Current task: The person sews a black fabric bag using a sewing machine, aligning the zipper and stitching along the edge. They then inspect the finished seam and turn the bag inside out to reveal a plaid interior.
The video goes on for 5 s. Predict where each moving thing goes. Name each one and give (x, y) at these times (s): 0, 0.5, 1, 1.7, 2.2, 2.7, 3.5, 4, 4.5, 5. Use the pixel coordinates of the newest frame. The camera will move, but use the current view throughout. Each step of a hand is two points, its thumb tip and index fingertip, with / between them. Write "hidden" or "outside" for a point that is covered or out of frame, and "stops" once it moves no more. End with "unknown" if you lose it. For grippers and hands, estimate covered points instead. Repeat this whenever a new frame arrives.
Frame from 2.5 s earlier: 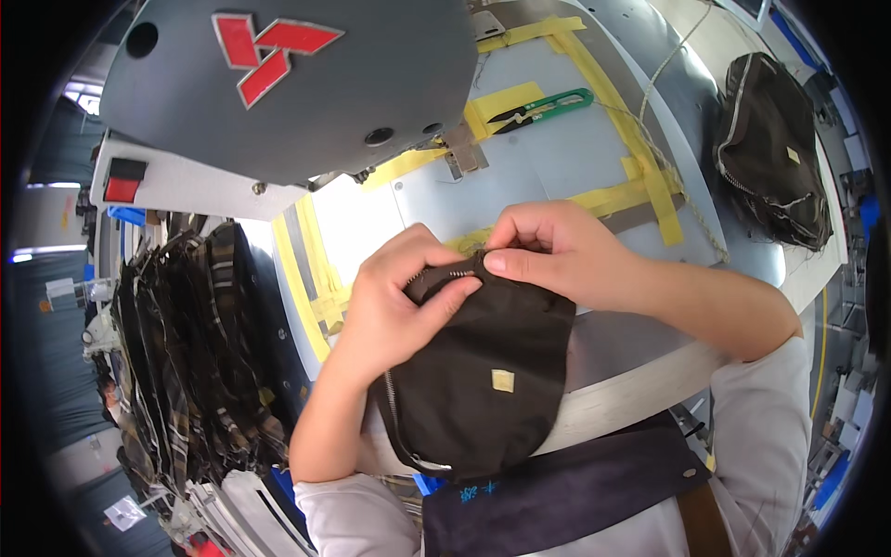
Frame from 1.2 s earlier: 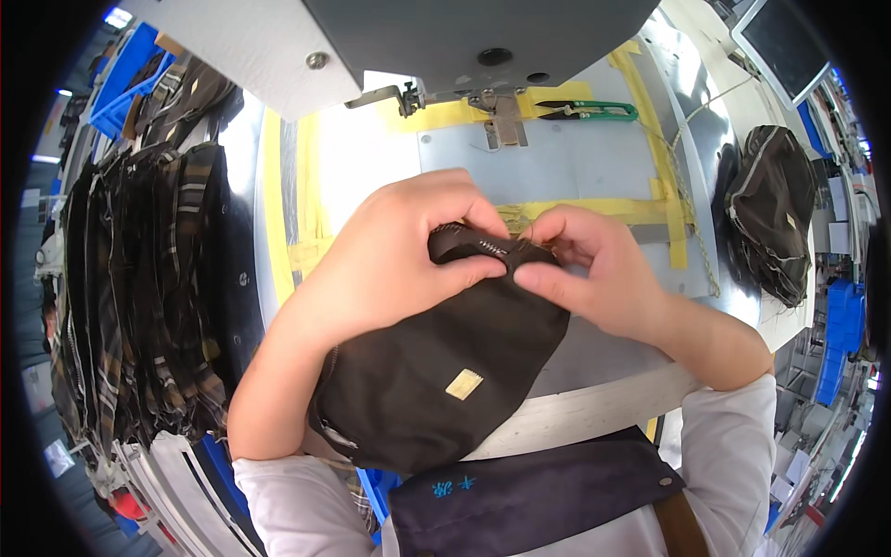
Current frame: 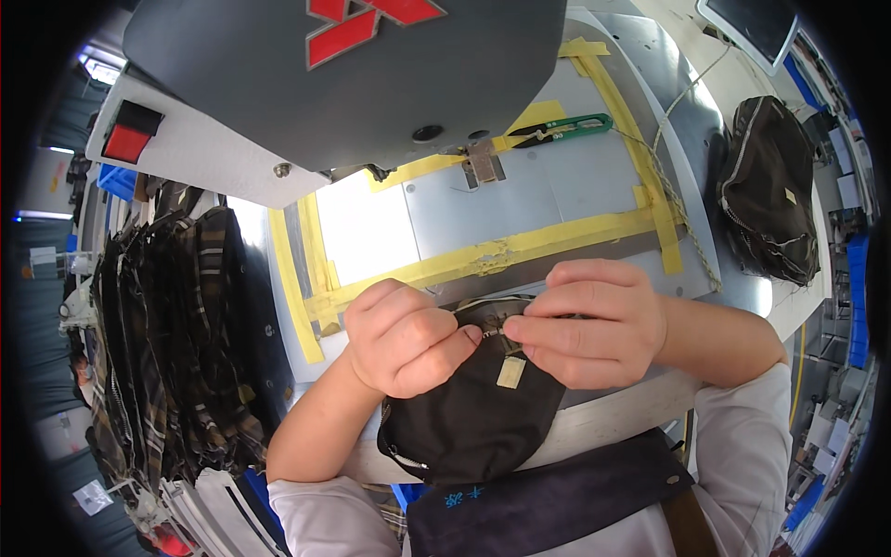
black and plaid zippered fabric bag: (471, 401) (468, 369) (446, 365) (460, 356) (463, 330) (480, 321) (492, 254) (493, 250) (496, 252) (473, 399)
left hand: (469, 331)/(470, 329) (463, 286)/(466, 254) (468, 308)/(486, 259) (482, 314)/(496, 267) (466, 258)/(468, 214) (467, 256)/(463, 195) (387, 340)/(372, 326) (390, 356)/(368, 318) (399, 364)/(377, 323) (332, 302)/(325, 302)
right hand: (533, 340)/(545, 345) (513, 277)/(508, 258) (516, 289)/(512, 292) (523, 304)/(525, 310) (530, 254)/(527, 262) (538, 233)/(528, 219) (617, 156)/(597, 149) (620, 150)/(599, 146) (616, 159)/(595, 147) (644, 428)/(617, 451)

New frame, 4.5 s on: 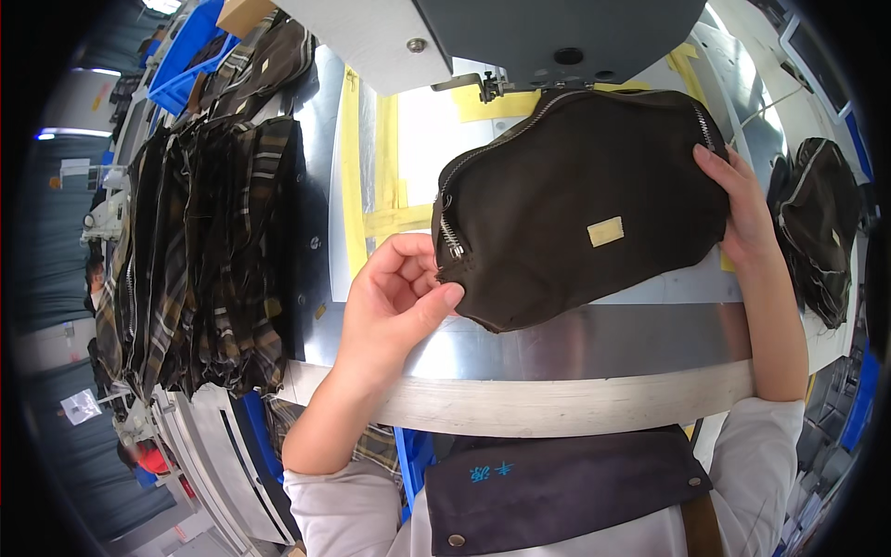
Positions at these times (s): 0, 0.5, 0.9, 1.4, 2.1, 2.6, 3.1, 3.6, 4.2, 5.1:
black and plaid zippered fabric bag: (578, 202) (534, 341) (511, 282) (522, 276) (560, 256) (557, 248) (553, 235) (551, 244) stops
left hand: (458, 294)/(442, 247) (395, 221)/(390, 216) (400, 195)/(403, 165) (426, 210)/(437, 196) (520, 305)/(529, 298) (538, 261)/(543, 278) (528, 260)/(538, 260) (548, 276)/(548, 261) (539, 283)/(543, 251) (518, 248)/(541, 267)
right hand: (697, 148)/(677, 134) (687, 408)/(661, 425) (602, 391)/(575, 391) (606, 353)/(580, 341) (589, 290)/(592, 279) (591, 295)/(589, 295) (584, 298)/(600, 282) (578, 285)/(592, 271) (581, 277)/(584, 273) (577, 268)/(593, 272)

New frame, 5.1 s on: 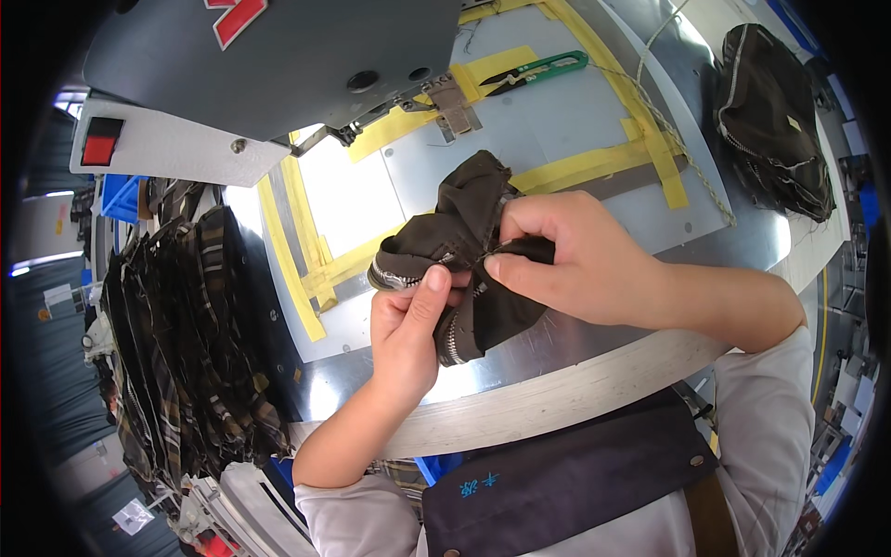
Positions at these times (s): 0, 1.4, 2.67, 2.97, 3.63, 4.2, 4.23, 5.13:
black and plaid zippered fabric bag: (466, 251) (467, 243) (466, 226) (465, 222) (466, 224) (493, 258) (504, 270) (608, 323)
left hand: (429, 270)/(470, 276) (466, 285)/(462, 255) (484, 293)/(478, 280) (485, 291)/(479, 282) (494, 295)/(479, 286) (376, 335)/(327, 315) (365, 323)/(314, 301) (498, 304)/(518, 333)
right hand: (497, 268)/(518, 265) (493, 267)/(509, 260) (494, 282)/(507, 276) (494, 277)/(508, 273) (492, 266)/(506, 270) (778, 390)/(618, 131) (743, 395)/(596, 157) (676, 308)/(653, 295)

